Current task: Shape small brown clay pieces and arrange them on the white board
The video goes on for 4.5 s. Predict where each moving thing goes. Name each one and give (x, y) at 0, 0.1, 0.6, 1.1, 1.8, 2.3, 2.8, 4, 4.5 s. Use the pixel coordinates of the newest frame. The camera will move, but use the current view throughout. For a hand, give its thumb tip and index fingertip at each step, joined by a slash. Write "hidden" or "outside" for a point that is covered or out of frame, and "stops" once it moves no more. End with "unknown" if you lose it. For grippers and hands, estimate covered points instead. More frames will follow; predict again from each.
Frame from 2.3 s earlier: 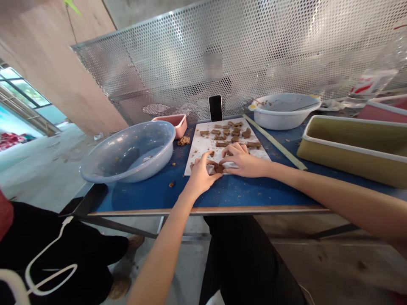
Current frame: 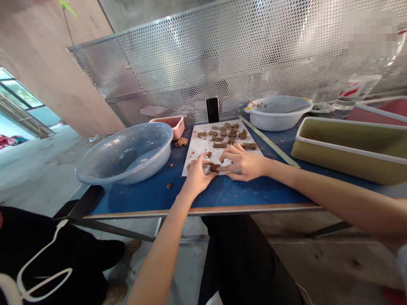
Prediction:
left hand: (215, 173)/(212, 154) (215, 173)/(212, 154) (216, 173)/(212, 154) (215, 173)/(212, 154) (215, 173)/(211, 154) (215, 173)/(211, 155) (215, 173)/(212, 154) (209, 171)/(207, 152) (200, 170)/(206, 153)

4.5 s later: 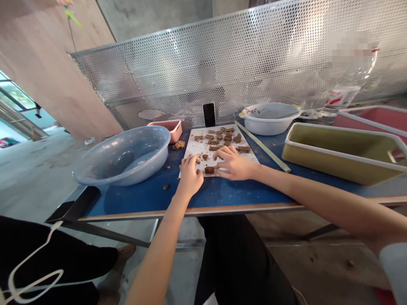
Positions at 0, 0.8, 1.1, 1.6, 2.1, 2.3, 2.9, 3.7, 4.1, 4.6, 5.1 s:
small thin brown clay piece: (198, 161) (198, 161) (198, 163) (197, 163) (194, 165) (193, 166) (190, 167) stops
left hand: (197, 172)/(203, 156) (195, 170)/(202, 160) (195, 170)/(203, 161) (199, 166)/(200, 156) (197, 165)/(194, 153) (193, 164)/(193, 152) (198, 165)/(191, 155) (195, 163)/(189, 151) (196, 162)/(186, 151) (196, 163)/(187, 154) (193, 165)/(189, 155)

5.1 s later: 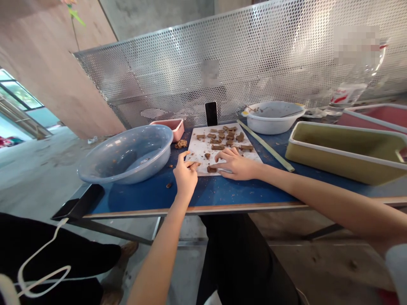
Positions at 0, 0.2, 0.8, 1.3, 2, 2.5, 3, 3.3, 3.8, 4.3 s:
small thin brown clay piece: (191, 165) (191, 164) (190, 163) (191, 164) (191, 165) (192, 165) (194, 166) (194, 166) (195, 165) (204, 168)
left hand: (195, 163)/(192, 154) (194, 161)/(195, 156) (194, 157)/(194, 157) (195, 161)/(192, 154) (196, 164)/(192, 153) (196, 163)/(192, 153) (201, 163)/(193, 152) (200, 163)/(194, 153) (198, 163)/(197, 156) (201, 164)/(203, 158)
right hand: (220, 172)/(211, 169) (220, 171)/(211, 168) (220, 170)/(212, 168) (220, 169)/(215, 168) (220, 169)/(214, 169) (219, 170)/(215, 169) (219, 170)/(216, 170) (219, 167)/(219, 169) (221, 161)/(224, 165) (222, 169)/(219, 170)

